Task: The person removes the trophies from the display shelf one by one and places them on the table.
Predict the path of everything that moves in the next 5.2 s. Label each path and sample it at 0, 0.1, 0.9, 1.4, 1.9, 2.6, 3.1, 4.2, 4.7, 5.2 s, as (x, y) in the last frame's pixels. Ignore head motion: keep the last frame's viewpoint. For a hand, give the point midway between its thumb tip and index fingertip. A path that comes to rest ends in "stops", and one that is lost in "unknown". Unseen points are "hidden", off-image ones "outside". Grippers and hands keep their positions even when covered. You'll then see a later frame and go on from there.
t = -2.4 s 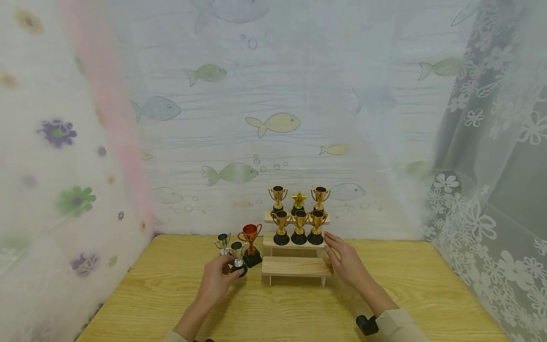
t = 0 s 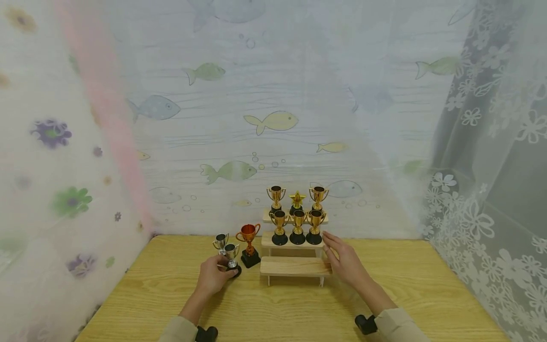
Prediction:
left hand: (231, 267) (231, 268) (232, 268) (229, 270) (227, 275) (241, 273) (251, 262) (276, 235) stops

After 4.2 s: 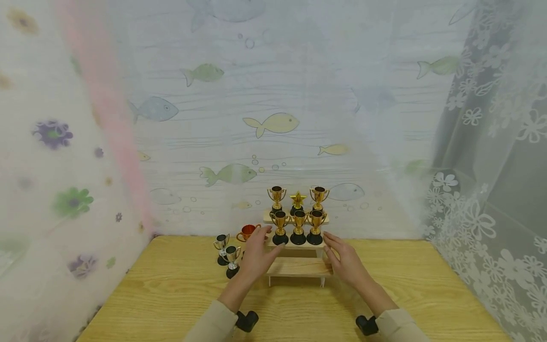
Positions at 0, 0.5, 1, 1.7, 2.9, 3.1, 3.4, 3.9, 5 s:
small gold trophy cup: (280, 228) (280, 228) (280, 229) (280, 229) (277, 232) (276, 233) (273, 236) (267, 241) (240, 258)
left hand: (276, 235) (279, 233) (280, 233) (281, 234) (279, 244) (278, 244) (275, 247) (269, 250) (242, 267)

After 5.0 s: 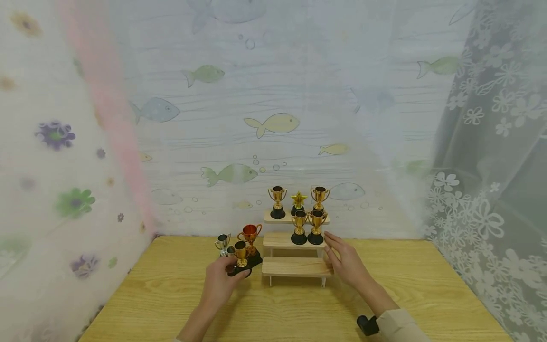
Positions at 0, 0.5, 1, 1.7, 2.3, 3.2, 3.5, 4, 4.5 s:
small gold trophy cup: (241, 257) (231, 262) (223, 265) (216, 262) stops
left hand: (243, 267) (231, 271) (224, 274) (218, 273) (214, 273) (213, 276) (212, 279) (222, 286) (242, 282)

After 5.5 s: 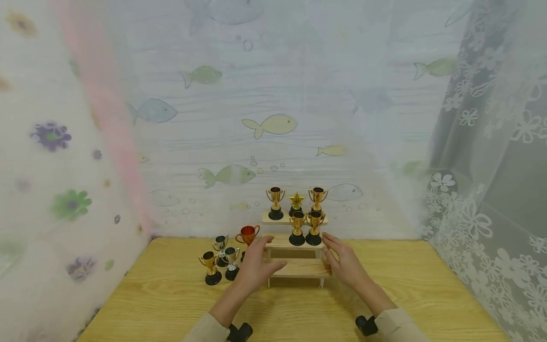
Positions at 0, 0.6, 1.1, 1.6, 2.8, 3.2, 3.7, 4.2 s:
left hand: (278, 248) (291, 240) (294, 235) (297, 234) (296, 238) (292, 238) (291, 242) (294, 247)

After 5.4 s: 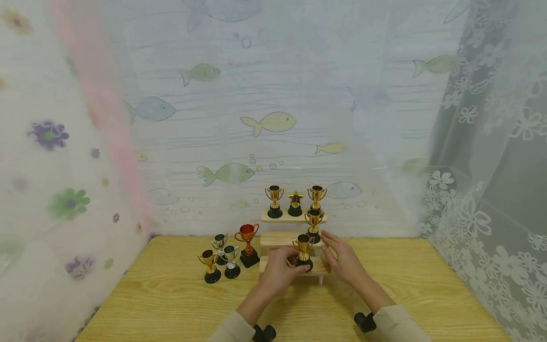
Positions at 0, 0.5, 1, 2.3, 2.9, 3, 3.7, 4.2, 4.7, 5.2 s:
small gold trophy cup: (303, 252) (308, 258) (314, 266) (332, 291) (334, 304) stops
left hand: (305, 261) (308, 267) (315, 277) (331, 304) (331, 314) (331, 315) (324, 299) (309, 255) (307, 235) (311, 230)

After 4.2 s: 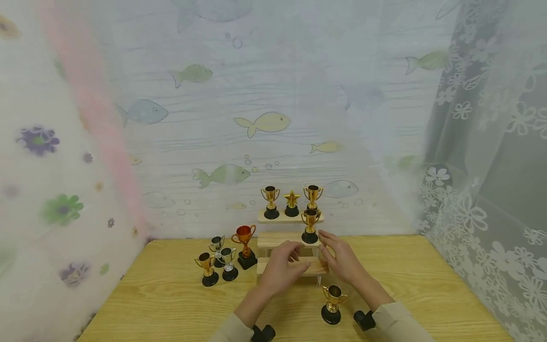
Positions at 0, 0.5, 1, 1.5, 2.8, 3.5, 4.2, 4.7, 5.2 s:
small gold trophy cup: (310, 226) (310, 226) (310, 226) (310, 226) (309, 227) (305, 231) (304, 236) (304, 242) (304, 255)
left hand: (306, 255) (304, 235) (308, 230) (309, 231) (307, 233) (304, 240) (304, 245) (303, 252) (304, 265)

